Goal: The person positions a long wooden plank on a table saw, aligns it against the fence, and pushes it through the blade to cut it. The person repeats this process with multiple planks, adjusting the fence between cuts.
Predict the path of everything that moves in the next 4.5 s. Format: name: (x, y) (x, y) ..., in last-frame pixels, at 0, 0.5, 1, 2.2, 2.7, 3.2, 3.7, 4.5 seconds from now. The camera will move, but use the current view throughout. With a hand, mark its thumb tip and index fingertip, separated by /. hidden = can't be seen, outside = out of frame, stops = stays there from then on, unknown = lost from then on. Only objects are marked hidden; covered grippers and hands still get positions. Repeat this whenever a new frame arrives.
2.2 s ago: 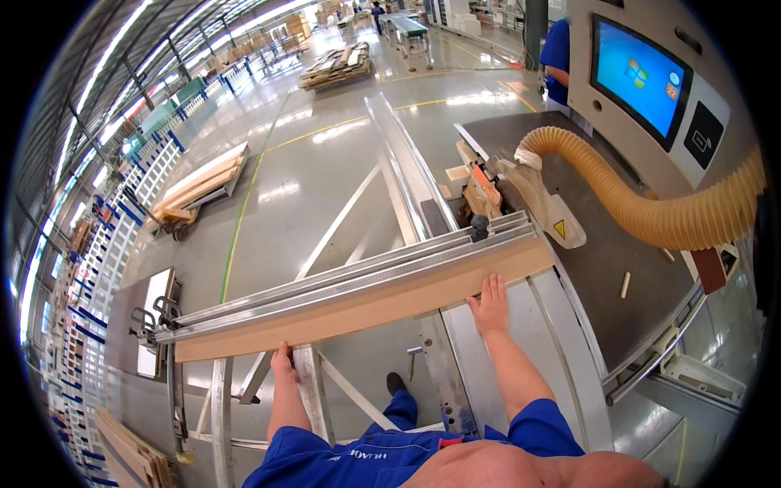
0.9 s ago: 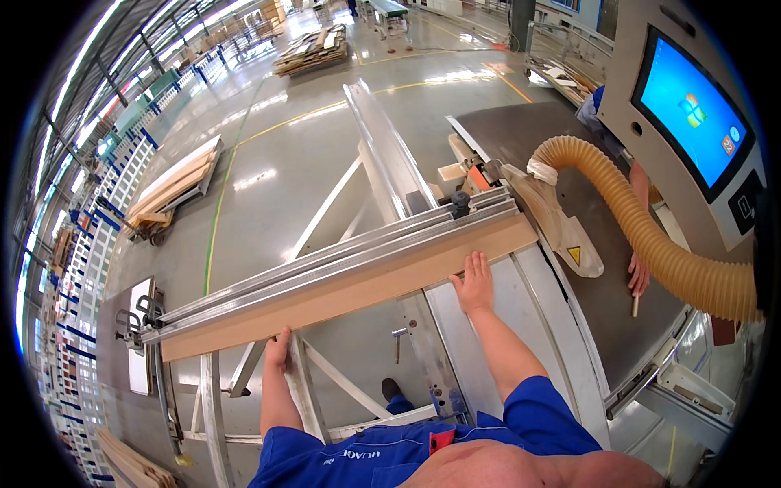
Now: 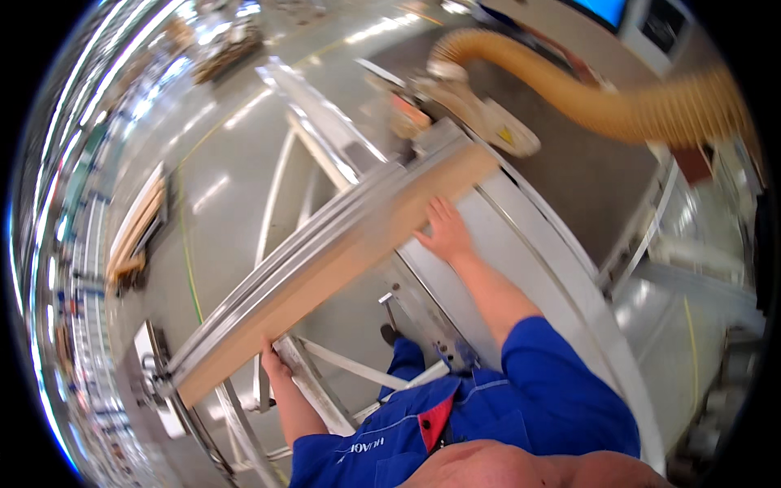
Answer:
long wooden plank: (332, 267) (374, 255) (373, 246) (337, 245) (321, 267) (373, 236) (343, 243) (326, 243)
sliding saw table with aluminium fence: (314, 242) (357, 232) (356, 224) (322, 221) (304, 242) (358, 213) (328, 218) (311, 221)
left hand: (265, 335)/(272, 332) (285, 343)/(293, 335) (287, 331)/(297, 326) (281, 306)/(282, 312) (267, 323)/(274, 325) (274, 322)/(285, 315) (288, 299)/(288, 307) (288, 291)/(281, 302)
right hand: (420, 229)/(431, 203) (437, 236)/(449, 211) (434, 228)/(445, 204) (421, 209)/(431, 187) (414, 225)/(425, 197) (430, 219)/(442, 197) (418, 208)/(428, 185) (409, 203)/(420, 179)

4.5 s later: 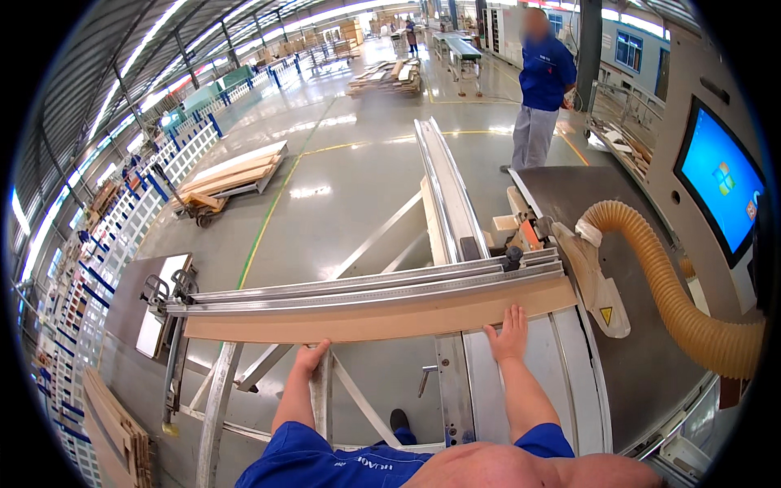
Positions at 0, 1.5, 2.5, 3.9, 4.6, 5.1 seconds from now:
long wooden plank: (390, 322) (378, 342) (382, 335) (384, 320) (377, 339) (398, 346)
sliding saw table with aluminium fence: (388, 294) (374, 313) (377, 306) (384, 290) (373, 308) (396, 316)
left hand: (330, 342)/(317, 344) (291, 356)/(295, 357) (306, 347)/(308, 354) (305, 333)/(307, 340) (295, 352)/(302, 357) (275, 359)/(288, 357)
right hand: (488, 328)/(510, 309) (488, 347)/(507, 330) (486, 338)/(504, 321) (481, 323)/(499, 306) (485, 349)/(504, 330) (482, 356)/(504, 338)

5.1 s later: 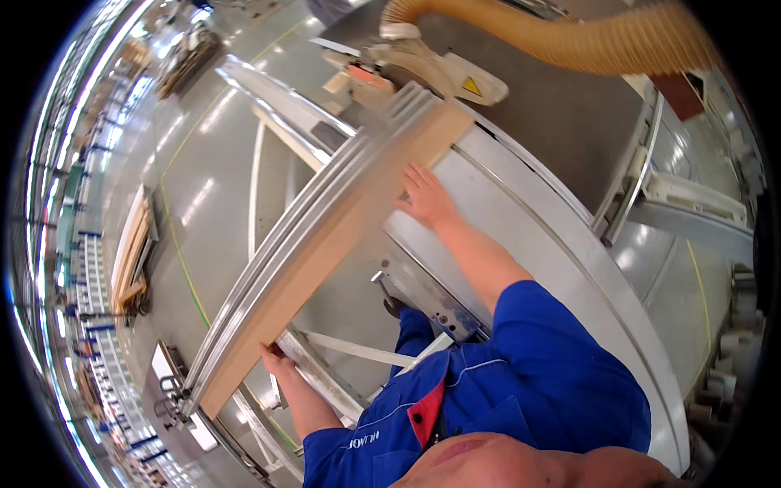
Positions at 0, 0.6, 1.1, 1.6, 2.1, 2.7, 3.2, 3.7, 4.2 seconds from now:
long wooden plank: (326, 249) (323, 242) (321, 228) (314, 219) (312, 221) (325, 241) (328, 241) (301, 260) (291, 252)
sliding saw table with aluminium fence: (304, 227) (299, 221) (298, 209) (292, 200) (289, 201) (301, 220) (303, 219) (279, 237) (270, 230)
left hand: (258, 345)/(266, 334) (257, 337)/(270, 328) (256, 318)/(271, 313) (251, 307)/(267, 303) (250, 309)/(265, 303) (258, 335)/(268, 326) (262, 340)/(270, 330) (255, 325)/(260, 327) (261, 312)/(258, 319)
right hand: (398, 203)/(406, 173) (395, 198)/(404, 168) (387, 188)/(396, 160) (377, 179)/(386, 150) (378, 179)/(386, 151) (395, 194)/(403, 164) (400, 196)/(409, 167) (387, 201)/(393, 171) (375, 189)/(382, 161)

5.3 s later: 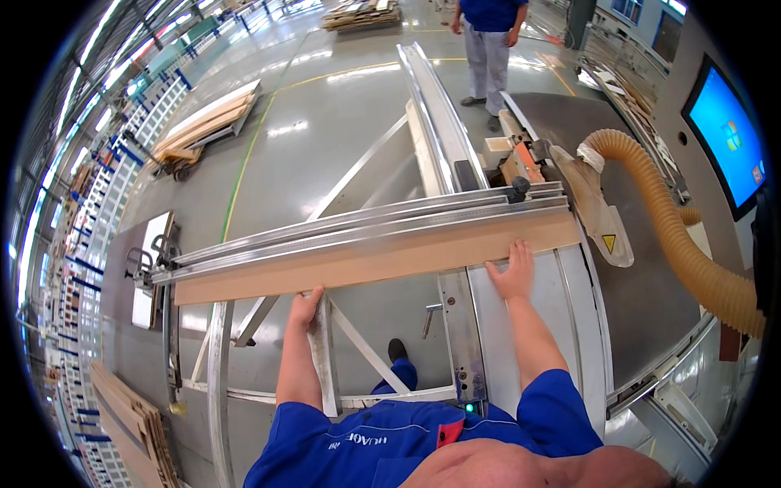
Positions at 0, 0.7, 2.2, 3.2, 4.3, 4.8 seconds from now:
long wooden plank: (383, 261) (412, 253) (361, 271) (403, 267) (422, 255) (410, 261)
sliding saw table with aluminium fence: (378, 231) (408, 223) (355, 242) (399, 237) (416, 226) (404, 230)
left hand: (321, 287)/(309, 287) (287, 284)/(299, 283) (337, 289)/(324, 295) (291, 291)/(302, 288) (303, 278)/(316, 284) (306, 282)/(316, 288)

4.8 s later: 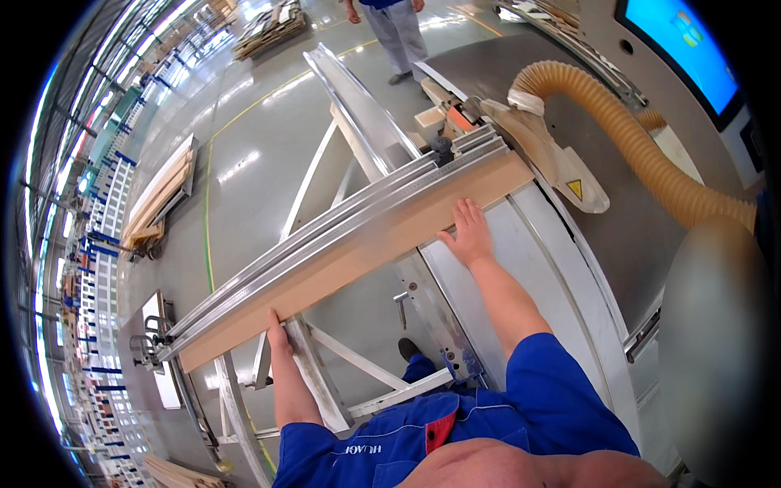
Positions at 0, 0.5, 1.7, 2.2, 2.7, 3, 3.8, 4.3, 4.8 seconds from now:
left hand: (270, 310)/(284, 313) (273, 309)/(282, 312) (265, 317)/(272, 316) (266, 312)/(276, 315) (267, 308)/(270, 315) (268, 308)/(270, 313) (274, 310)/(274, 314) (265, 322)/(270, 322) (267, 320)/(272, 320)

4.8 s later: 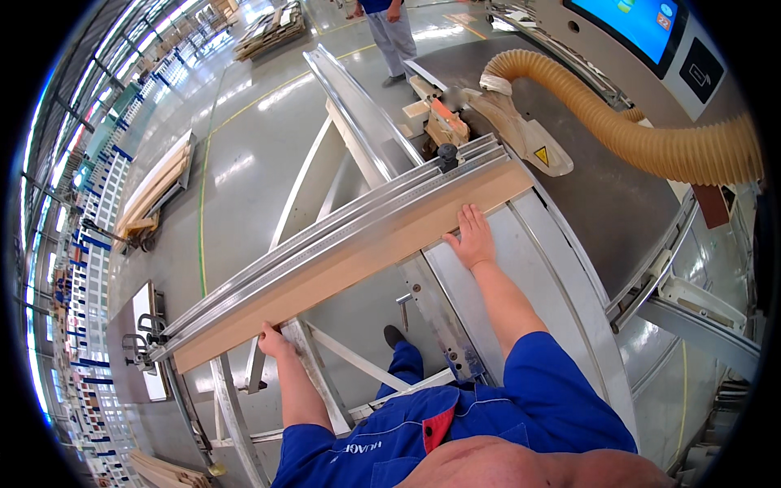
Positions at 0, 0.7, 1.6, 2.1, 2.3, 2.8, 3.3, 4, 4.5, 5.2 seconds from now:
long wooden plank: (351, 260) (350, 260) (347, 264) (348, 265) (348, 264) (352, 259) (351, 259) (338, 273) (326, 277) (330, 279)
sliding saw table with aluminium fence: (336, 232) (335, 233) (333, 236) (334, 238) (335, 236) (338, 231) (336, 231) (323, 244) (309, 249) (314, 251)
left hand: (264, 322)/(268, 322) (262, 312)/(271, 317) (266, 313)/(272, 317) (267, 315)/(275, 320) (262, 323)/(270, 323) (263, 322)/(270, 320) (265, 312)/(281, 315) (278, 309)/(288, 321) (279, 309)/(291, 321) (278, 320)/(284, 324)

